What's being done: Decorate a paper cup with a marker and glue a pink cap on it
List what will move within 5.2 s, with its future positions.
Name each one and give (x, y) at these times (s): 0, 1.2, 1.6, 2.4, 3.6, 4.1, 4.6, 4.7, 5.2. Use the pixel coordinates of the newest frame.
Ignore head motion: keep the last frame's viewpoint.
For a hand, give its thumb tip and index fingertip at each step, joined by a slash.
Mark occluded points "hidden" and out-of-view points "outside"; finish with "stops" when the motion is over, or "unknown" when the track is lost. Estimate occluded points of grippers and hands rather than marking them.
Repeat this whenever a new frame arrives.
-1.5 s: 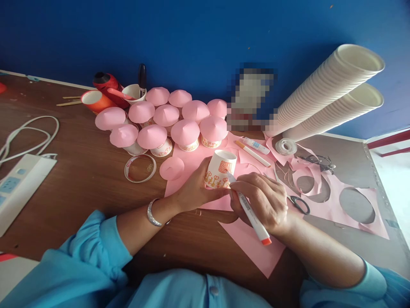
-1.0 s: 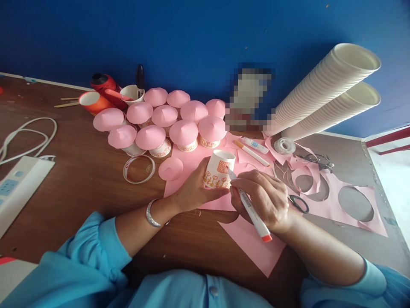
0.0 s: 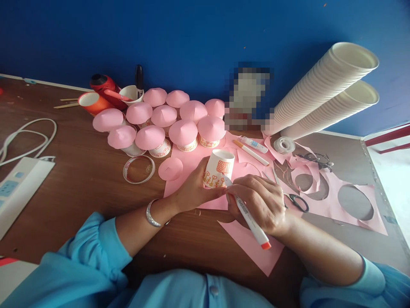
white marker with orange-red end: (248, 216) (249, 209) (251, 206) (254, 216) (248, 210) (251, 206) (253, 205) (253, 205) (248, 212)
right hand: (232, 190)/(228, 194) (237, 186)/(230, 188) (237, 184)/(231, 184) (238, 189)/(233, 192) (233, 187)/(230, 189) (237, 184)/(232, 186) (238, 180)/(234, 185) (238, 182)/(234, 185) (234, 190)/(229, 192)

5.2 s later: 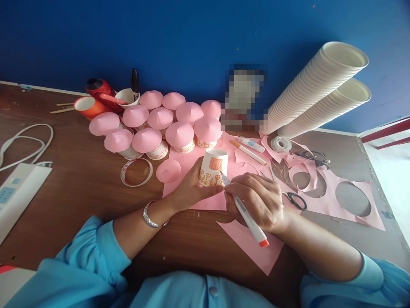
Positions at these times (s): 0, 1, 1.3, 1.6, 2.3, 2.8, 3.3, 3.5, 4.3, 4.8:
white marker with orange-red end: (245, 212) (244, 207) (247, 206) (248, 206) (249, 205) (247, 208) (243, 210) (243, 210) (245, 204) (246, 203)
right hand: (231, 190)/(226, 193) (230, 186)/(227, 188) (233, 183)/(229, 186) (233, 182)/(229, 187) (235, 182)/(231, 185) (233, 187)/(228, 190) (227, 189)/(224, 189) (227, 188)/(224, 190) (232, 183)/(227, 185) (233, 181)/(229, 183)

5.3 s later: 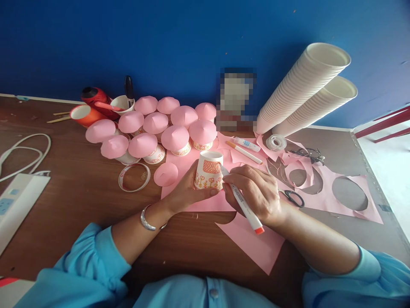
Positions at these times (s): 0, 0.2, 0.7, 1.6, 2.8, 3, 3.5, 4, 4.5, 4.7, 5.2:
white marker with orange-red end: (242, 202) (245, 208) (240, 211) (240, 206) (243, 201) (247, 208) (240, 213) (239, 210) (241, 206) (242, 207) (242, 209)
right hand: (229, 182)/(224, 184) (229, 186)/(224, 188) (223, 189)/(220, 191) (225, 186)/(221, 187) (230, 182)/(224, 182) (230, 185)/(224, 186) (223, 191)/(220, 192) (223, 189)/(220, 190) (226, 186)/(222, 187) stops

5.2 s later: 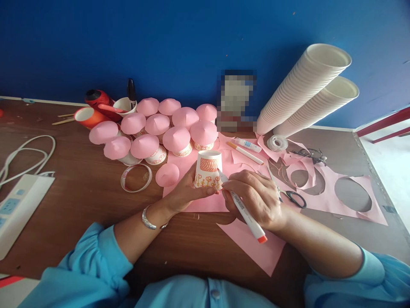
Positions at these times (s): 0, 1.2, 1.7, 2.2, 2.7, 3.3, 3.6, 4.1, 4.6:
white marker with orange-red end: (243, 210) (243, 214) (243, 212) (242, 212) (241, 218) (243, 208) (244, 206) (244, 209) (240, 212)
right hand: (227, 188)/(224, 189) (228, 191)/(221, 192) (228, 189)/(222, 190) (227, 189)/(220, 190) (223, 196)/(220, 196) (228, 186)/(225, 188) (229, 184)/(225, 186) (228, 186)/(224, 189) (224, 190)/(220, 190)

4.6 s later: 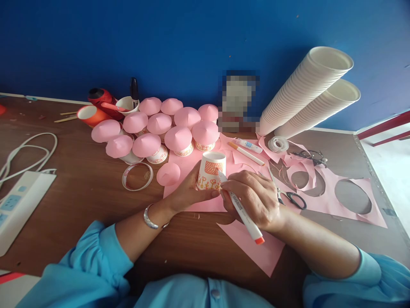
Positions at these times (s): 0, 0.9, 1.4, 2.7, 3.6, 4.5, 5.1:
white marker with orange-red end: (242, 211) (241, 213) (239, 210) (241, 213) (241, 212) (242, 173) (241, 177)
left hand: (222, 193)/(217, 172) (223, 193)/(216, 173) (223, 194)/(217, 173) (221, 191)/(215, 171) (221, 190)/(215, 170) (225, 188)/(221, 162) (223, 196)/(222, 163)
right hand: (225, 190)/(222, 189) (225, 192)/(221, 191) (224, 190)/(221, 190) (224, 193)/(221, 192) (225, 193)/(221, 191) (230, 184)/(225, 158) (225, 186)/(225, 160)

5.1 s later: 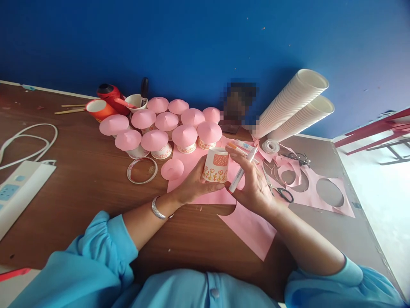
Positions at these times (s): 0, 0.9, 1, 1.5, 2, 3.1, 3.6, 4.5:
white marker with orange-red end: (243, 169) (272, 204) (276, 209) (260, 208) (252, 212) (256, 211) (257, 210) (257, 207)
left hand: (227, 185)/(226, 158) (223, 183)/(221, 166) (224, 185)/(222, 165) (224, 183)/(222, 165) (222, 182)/(223, 168) (225, 184)/(226, 170) stops
right hand: (228, 179)/(231, 153) (257, 200)/(254, 174) (259, 204)/(250, 179) (243, 199)/(243, 192) (237, 202)/(236, 197) (240, 199)/(238, 196) (241, 198)/(238, 194) (241, 196)/(239, 190)

